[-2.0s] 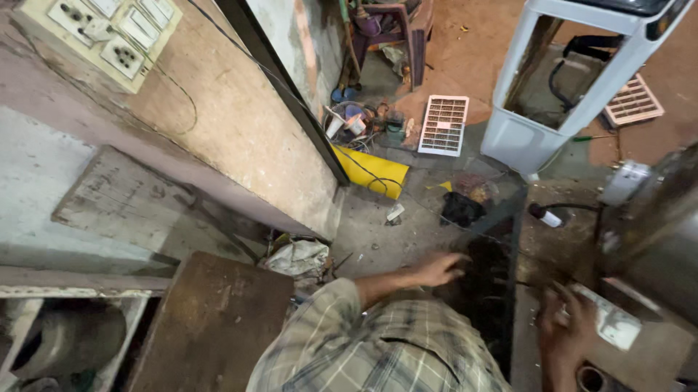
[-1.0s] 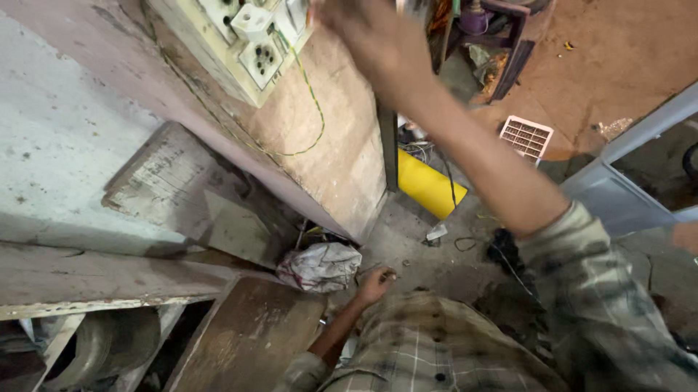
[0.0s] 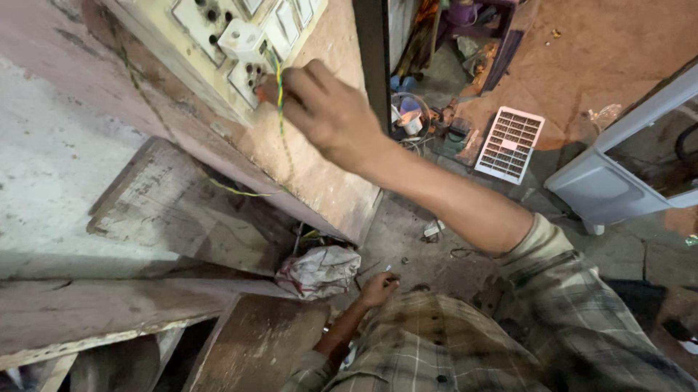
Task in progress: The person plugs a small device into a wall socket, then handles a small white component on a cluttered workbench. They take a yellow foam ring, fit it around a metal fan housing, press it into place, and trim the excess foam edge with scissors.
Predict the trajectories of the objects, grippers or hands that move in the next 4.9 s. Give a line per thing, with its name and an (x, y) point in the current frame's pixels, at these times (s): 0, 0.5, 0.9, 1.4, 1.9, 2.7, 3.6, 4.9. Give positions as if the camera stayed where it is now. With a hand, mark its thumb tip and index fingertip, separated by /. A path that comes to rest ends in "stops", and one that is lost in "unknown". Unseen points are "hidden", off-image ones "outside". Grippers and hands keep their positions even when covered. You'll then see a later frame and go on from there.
orange plug with black cord: (264, 95) (249, 87) hidden hidden hidden hidden hidden hidden
left hand: (406, 278)/(404, 272) (425, 273)/(423, 267) (458, 297)/(453, 289) (580, 372)/(591, 365) outside outside outside outside
right hand: (292, 103)/(281, 89) (265, 131)/(244, 92) (460, 261)/(468, 243) outside outside outside outside outside

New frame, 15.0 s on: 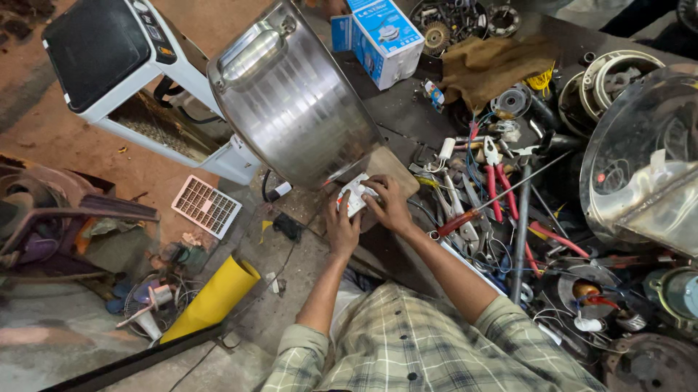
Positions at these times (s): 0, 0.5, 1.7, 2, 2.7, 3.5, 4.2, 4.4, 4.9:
right hand: (365, 198)/(364, 183) (366, 198)/(365, 183) (381, 63)/(371, 54) (406, 91)/(397, 83) (411, 121)/(407, 116) (361, 197)/(359, 183) (362, 196)/(360, 184) (361, 196)/(359, 183) (360, 194)/(366, 183)

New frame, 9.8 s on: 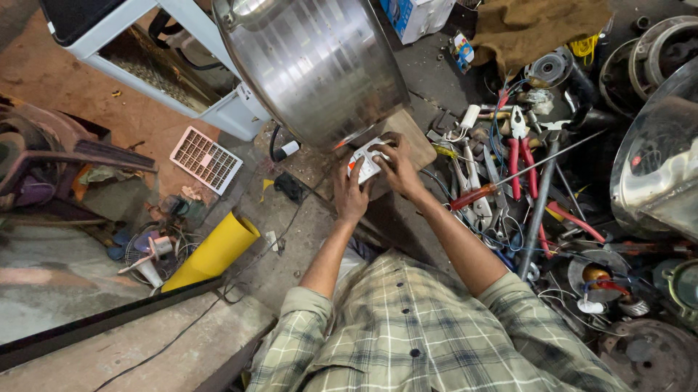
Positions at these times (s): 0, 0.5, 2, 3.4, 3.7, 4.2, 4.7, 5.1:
orange plug with black cord: hidden hidden outside hidden hidden outside (73, 219) (165, 139)
white socket box with orange switch: (368, 160) (368, 160) (385, 149) (388, 160) (393, 153) (393, 151) (385, 160) (379, 163)
small white plug: (381, 155) (383, 155) (403, 143) (402, 157) (409, 149) (410, 147) (404, 156) hidden
left hand: (375, 177)/(362, 155) (373, 178)/(360, 156) outside (95, 229)/(59, 248) outside outside (69, 208)/(96, 210) (181, 131)/(174, 121)
right hand: (373, 159)/(370, 149) (371, 160)/(377, 147) (395, 146)/(401, 139) (393, 166)/(405, 147) (398, 159)/(411, 143) (402, 156)/(411, 141) (403, 162)/(408, 148) (438, 157)/(450, 143)

